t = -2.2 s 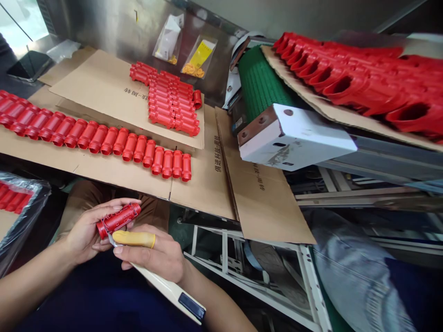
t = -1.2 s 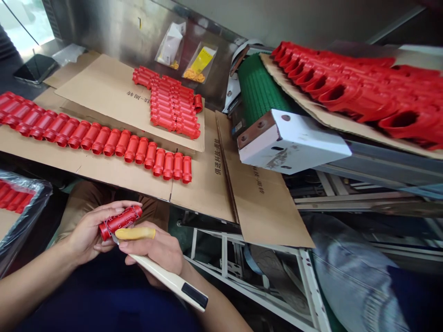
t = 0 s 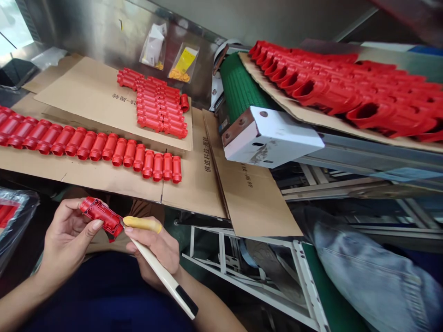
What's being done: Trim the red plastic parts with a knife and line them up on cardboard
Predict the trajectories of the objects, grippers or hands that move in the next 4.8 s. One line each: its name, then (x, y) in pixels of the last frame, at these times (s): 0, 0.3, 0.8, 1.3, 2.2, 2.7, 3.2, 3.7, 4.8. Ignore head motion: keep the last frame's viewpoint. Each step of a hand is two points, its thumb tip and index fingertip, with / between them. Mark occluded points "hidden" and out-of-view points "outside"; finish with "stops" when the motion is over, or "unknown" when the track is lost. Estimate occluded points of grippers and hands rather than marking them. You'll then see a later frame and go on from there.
cream utility knife: (162, 272) (163, 275) (165, 271) (169, 251) (164, 266) (164, 263) (178, 263) (159, 265) (194, 239)
red plastic tube part: (102, 217) (101, 217) (100, 217) (104, 216) (102, 216) (102, 217) (107, 219) (111, 221) (111, 234)
left hand: (104, 218)/(90, 208) (103, 219)/(89, 210) (100, 218)/(87, 209) (104, 214)/(95, 204) (100, 216)/(90, 206) (100, 217)/(90, 208) (104, 212)/(100, 207) (115, 224)/(110, 220) (112, 221)/(113, 204)
right hand: (128, 243)/(124, 230) (130, 243)/(124, 233) (130, 244)/(126, 233) (131, 237)/(126, 231) (131, 243)/(123, 232) (130, 244)/(124, 235) (149, 224)/(144, 218) (127, 238)/(120, 226) (154, 215)/(145, 214)

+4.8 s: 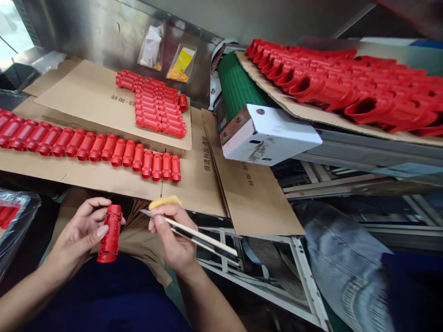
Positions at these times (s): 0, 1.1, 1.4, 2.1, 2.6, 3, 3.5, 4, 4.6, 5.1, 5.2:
cream utility knife: (192, 237) (164, 267) (164, 267) (176, 271) (155, 271) (154, 272) (165, 267) (163, 264) (166, 253) (176, 212) (201, 205)
red plastic tube part: (110, 233) (98, 222) (97, 223) (101, 218) (96, 229) (97, 230) (98, 221) (103, 215) (110, 223) (142, 216) (168, 194)
left hand: (110, 221)/(112, 204) (111, 224)/(103, 211) (112, 223)/(104, 213) (109, 220)/(103, 215) (113, 231)/(100, 222) (113, 231)/(100, 223) (109, 223)/(102, 210) (101, 209)/(109, 187) (107, 220)/(111, 197) (123, 222)/(121, 186) (120, 213)/(121, 184)
right hand: (152, 214)/(144, 213) (132, 239)/(124, 228) (129, 240)/(122, 229) (131, 277)/(123, 272) (127, 242)/(123, 227) (127, 241)/(122, 226) (142, 229)/(136, 217) (125, 252)/(118, 243) (139, 224)/(131, 218) (150, 219)/(144, 216) (170, 197)/(170, 197)

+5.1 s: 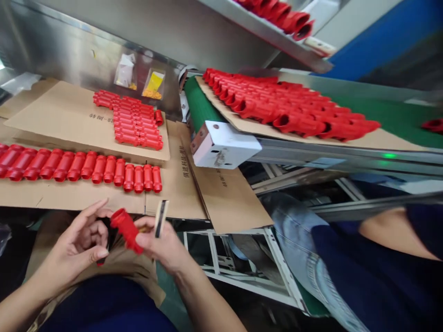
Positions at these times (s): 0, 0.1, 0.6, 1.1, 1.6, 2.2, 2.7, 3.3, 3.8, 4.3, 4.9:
cream utility knife: (160, 221) (182, 212) (178, 190) (237, 234) (149, 230) (150, 246) (143, 254) (147, 297) (143, 291) (145, 287) (161, 277)
red plastic tube part: (127, 231) (152, 205) (166, 180) stops
red plastic tube part: (102, 101) (102, 101) (105, 98) (100, 99) (103, 236) (104, 236) (100, 241) (88, 238) (89, 238) (87, 239) (83, 236)
left hand: (107, 239)/(104, 203) (104, 230)/(103, 200) (107, 107)/(103, 99) (106, 105)/(100, 108) (102, 246)/(104, 236) (98, 244)/(88, 232) (92, 225)/(86, 229) (85, 228)/(89, 215) (88, 227)/(88, 217) (86, 228)/(86, 217) (84, 227)/(78, 217)
right hand: (134, 232)/(130, 230) (153, 208)/(154, 207) (180, 193)/(175, 186) (214, 213)/(192, 218) (119, 230)/(125, 236) (122, 239)/(123, 248) (109, 253)/(113, 259) (114, 272)/(105, 261) (105, 277)/(95, 266) (108, 277)/(97, 267) (129, 244)/(123, 236)

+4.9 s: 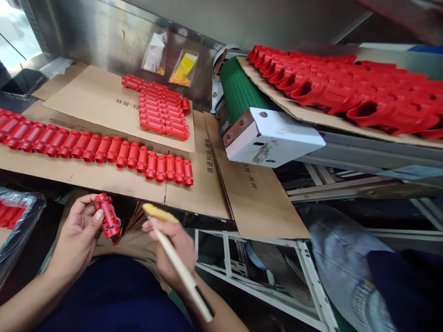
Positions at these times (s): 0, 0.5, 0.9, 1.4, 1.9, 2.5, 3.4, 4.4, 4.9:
cream utility knife: (181, 269) (160, 270) (159, 276) (161, 273) (183, 248) (166, 273) (170, 220) (167, 265) (168, 265)
red plastic tube part: (108, 216) (115, 225) (115, 225) (115, 227) (118, 233) (118, 233) (115, 240) (103, 224) (101, 225)
left hand: (109, 207)/(102, 198) (119, 226)/(111, 222) (122, 228)/(113, 224) (121, 228)/(112, 224) (117, 226)/(108, 214) (116, 226)/(109, 209) (118, 220)/(127, 212) (117, 227)/(113, 216) (112, 228)/(110, 217)
right hand: (149, 231)/(144, 221) (130, 240)/(123, 231) (131, 241)/(124, 232) (131, 245)/(125, 235) (151, 226)/(146, 218) (131, 248)/(126, 233) (139, 219)/(138, 225) (130, 247)/(124, 234) (131, 247)/(127, 236)

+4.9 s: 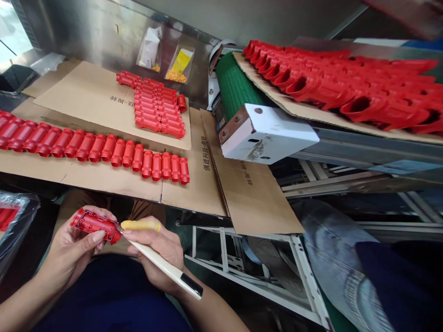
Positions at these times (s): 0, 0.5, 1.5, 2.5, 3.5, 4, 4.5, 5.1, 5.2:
cream utility knife: (163, 264) (169, 258) (148, 243) (158, 263) (167, 274) (163, 273) (146, 285) (177, 232) (196, 235)
red plastic tube part: (96, 225) (98, 224) (105, 224) (113, 230) (114, 231) (115, 235) (106, 228) (110, 233) (111, 232)
left hand: (106, 228)/(104, 217) (109, 227)/(101, 212) (111, 228)/(100, 209) (114, 228)/(104, 212) (116, 230)/(106, 215) (116, 231)/(107, 217) (117, 236)/(103, 221) (104, 222)/(103, 207) (104, 221)/(104, 205)
right hand: (126, 247)/(121, 235) (129, 249)/(125, 236) (148, 254)/(132, 257) (128, 243)/(120, 230) (132, 246)/(125, 235) (130, 249)/(122, 234) (120, 244)/(112, 234) (173, 250)/(158, 245) (188, 251)/(170, 254)

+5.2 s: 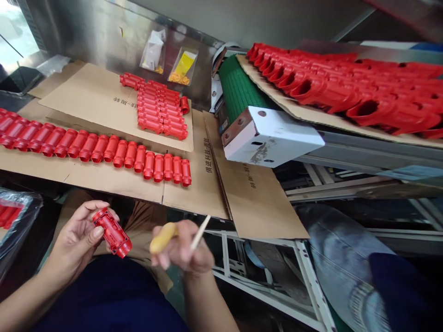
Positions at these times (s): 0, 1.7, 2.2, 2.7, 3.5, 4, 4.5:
cream utility knife: (197, 237) (251, 222) (186, 223) (171, 255) (161, 243) (138, 281) (152, 276)
red plastic tube part: (112, 232) (196, 176) stops
red plastic tube part: (130, 82) (122, 94) (125, 213) (119, 256) (118, 226) (111, 223) (101, 216)
left hand: (105, 221)/(106, 205) (125, 96)/(126, 88) (125, 230)/(127, 209) (109, 252)/(105, 234) (108, 232)/(105, 221) (113, 214)/(109, 198) (101, 212)/(103, 201)
right hand: (189, 253)/(171, 255) (238, 208)/(222, 203) (151, 226)/(148, 224) (141, 251)/(141, 251) (135, 231)/(134, 240) (117, 244)/(114, 242) (122, 255)/(115, 244)

